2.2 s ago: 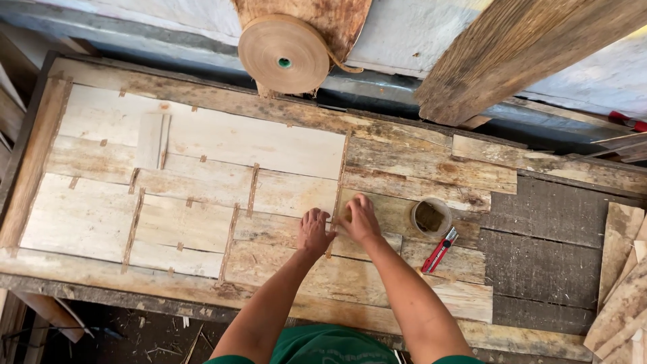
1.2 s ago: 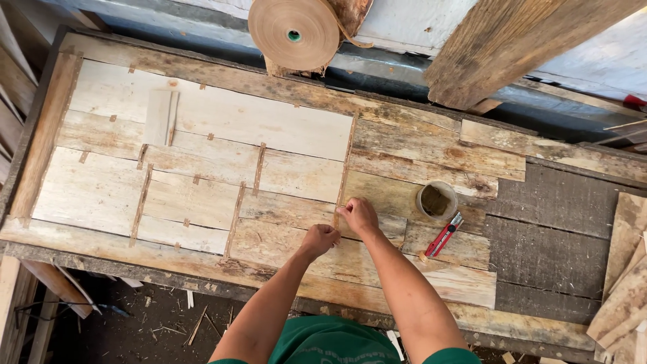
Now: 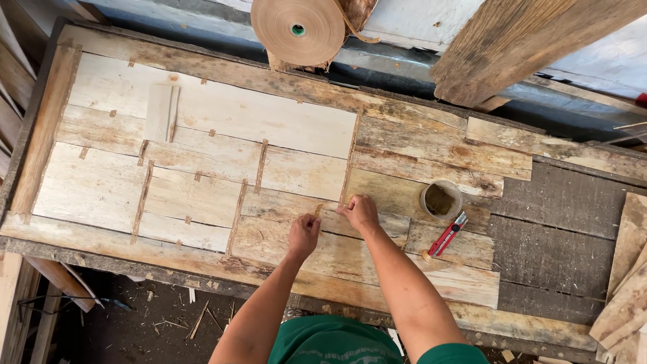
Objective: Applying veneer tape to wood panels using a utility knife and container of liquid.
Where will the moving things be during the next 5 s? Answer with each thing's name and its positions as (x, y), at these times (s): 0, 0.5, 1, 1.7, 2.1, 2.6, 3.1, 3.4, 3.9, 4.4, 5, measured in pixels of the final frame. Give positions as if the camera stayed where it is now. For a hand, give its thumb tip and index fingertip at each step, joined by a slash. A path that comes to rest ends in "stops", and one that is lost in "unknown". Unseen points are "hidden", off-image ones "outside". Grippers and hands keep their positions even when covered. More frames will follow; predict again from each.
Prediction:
short strip of brown veneer tape: (318, 211) (318, 209) (338, 213) (379, 231) (407, 230) (430, 203) (431, 195) (430, 196) (421, 202) (380, 215) (336, 207)
left hand: (319, 218)/(316, 224) (319, 215)/(316, 222) (331, 221)/(328, 225) (375, 239)/(370, 239) (399, 236)/(395, 238) (422, 208)/(413, 213) (429, 201)/(417, 209) (425, 202)/(413, 208) (417, 207)/(407, 210) (385, 213)/(382, 219) (328, 212)/(326, 217)
right hand: (336, 211)/(353, 211) (338, 211)/(354, 210) (350, 218)/(351, 210) (391, 234)/(388, 224) (419, 224)/(420, 226) (441, 200)/(450, 200) (430, 197)/(455, 185) (429, 198)/(457, 185) (429, 194)/(452, 186) (446, 190)/(451, 189) (345, 206)/(351, 197)

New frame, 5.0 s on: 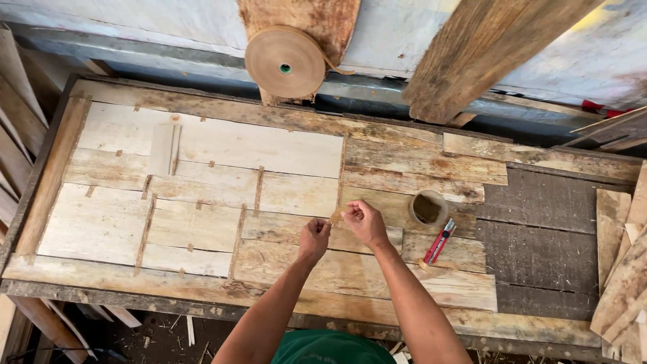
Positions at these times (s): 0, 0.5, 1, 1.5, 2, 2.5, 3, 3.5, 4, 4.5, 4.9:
short strip of brown veneer tape: (336, 216) (318, 211) (315, 198) (310, 192) stops
left hand: (329, 223)/(327, 228) (314, 222)/(313, 227) (313, 210)/(312, 216) (309, 202)/(308, 207) stops
right hand: (344, 214)/(348, 206) (323, 201)/(326, 202) (318, 187)/(321, 186) (313, 178)/(317, 178) (310, 177)/(313, 176) (310, 177)/(314, 176) (310, 177)/(313, 177) (310, 176)/(321, 175) stops

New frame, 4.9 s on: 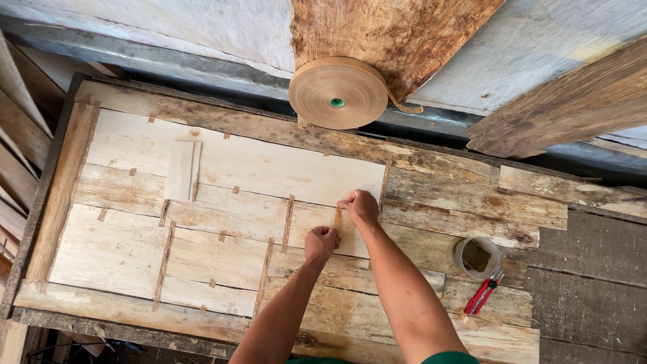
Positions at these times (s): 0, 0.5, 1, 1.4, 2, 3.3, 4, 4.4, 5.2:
short strip of brown veneer tape: (338, 219) (338, 219) (336, 219) (337, 220) hidden (324, 208) (324, 209) (322, 209) (323, 253)
left hand: (334, 229)/(336, 236) (335, 229)/(336, 235) (334, 228)/(336, 234) (340, 228)/(337, 235) (345, 234)/(341, 237) (320, 214)/(318, 211) (320, 215)/(317, 216) (320, 213)/(318, 215) (319, 258)/(314, 262)
right hand: (336, 205)/(349, 206) (336, 204)/(351, 206) (334, 209)/(353, 205) (334, 212)/(352, 203) (334, 211)/(351, 202) (331, 203)/(349, 203) (330, 211)/(351, 203) (332, 214)/(350, 204) (334, 252)/(336, 248)

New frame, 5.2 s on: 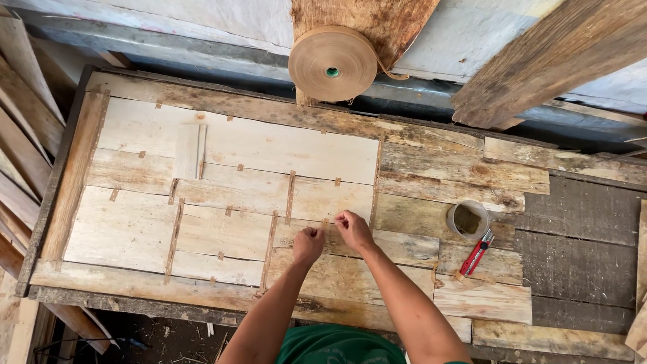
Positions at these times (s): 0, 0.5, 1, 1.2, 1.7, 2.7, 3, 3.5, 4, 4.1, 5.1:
short strip of brown veneer tape: (326, 224) (326, 227) (327, 227) (326, 226) (327, 227) (326, 229) (330, 230) (336, 232) (342, 234) (348, 237) (354, 240)
small round plastic container of liquid: (468, 220) (468, 220) (468, 220) (468, 220) (468, 220) (468, 220) (468, 220) (468, 220) (468, 220) (468, 220) (416, 218)
left hand: (322, 230)/(318, 235) (326, 231)/(321, 236) (326, 231)/(322, 235) (326, 231)/(323, 237) (325, 232)/(322, 237) (328, 234)/(323, 236) (345, 244)/(339, 247) (328, 241)/(324, 242) (340, 237)/(336, 238) (346, 239)/(342, 239) (352, 240)/(347, 242)
right hand: (336, 222)/(338, 219) (325, 220)/(336, 222) (326, 221)/(339, 221) (325, 220)/(339, 220) (324, 220)/(339, 220) (323, 225)/(337, 217) (322, 226)/(337, 217) (327, 219)/(341, 214) (349, 228)/(352, 220) (364, 229)/(368, 221) (395, 230)/(401, 228)

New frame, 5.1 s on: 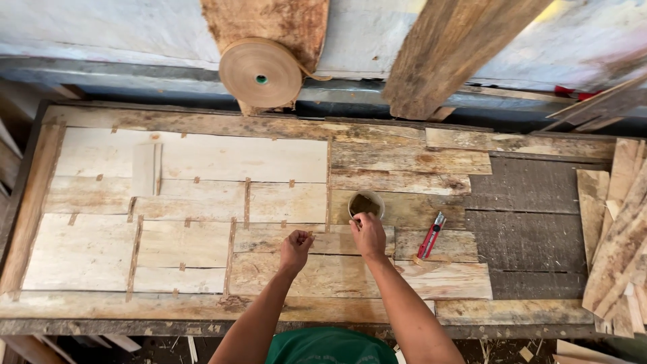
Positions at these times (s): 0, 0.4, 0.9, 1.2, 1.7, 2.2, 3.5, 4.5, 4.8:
short strip of brown veneer tape: (314, 236) (281, 235) (265, 230) (265, 230) (266, 231) (266, 231) (266, 232) (272, 226) (273, 227)
left hand: (312, 236)/(308, 239) (283, 235)/(278, 237) (265, 232)/(262, 232) stops
right hand: (350, 222)/(356, 219) (341, 219)/(359, 209) (290, 241)/(288, 232) (285, 248)/(280, 238) (286, 247)/(283, 236) (286, 243)/(284, 228) (294, 238)/(284, 214) (280, 225)/(298, 217) (281, 229)/(299, 218)

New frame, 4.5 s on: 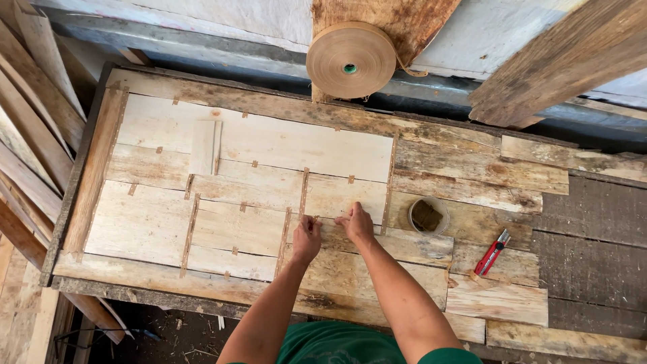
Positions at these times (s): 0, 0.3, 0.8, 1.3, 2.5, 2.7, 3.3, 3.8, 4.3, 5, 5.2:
short strip of brown veneer tape: (326, 220) (326, 221) (327, 219) (326, 219) (328, 220) (328, 221) (328, 222) (330, 233) (353, 251) (389, 280) (389, 278)
left hand: (317, 222)/(315, 223) (318, 222)/(315, 224) (318, 221)/(315, 224) (317, 221)/(315, 224) (318, 220)/(319, 221) (317, 220)/(318, 221) (318, 224)/(318, 224) (326, 234)/(323, 233) (345, 254)/(344, 252) (389, 283)/(382, 281) (389, 282)/(383, 280)
right hand: (334, 220)/(353, 214) (333, 224)/(353, 215) (337, 213)/(352, 213) (338, 213)/(352, 212) (336, 218)/(352, 211) (335, 223)/(354, 213) (337, 221)/(354, 212) (350, 232)/(352, 221) (362, 265)/(363, 252) (412, 285)/(419, 269) (413, 281)/(419, 264)

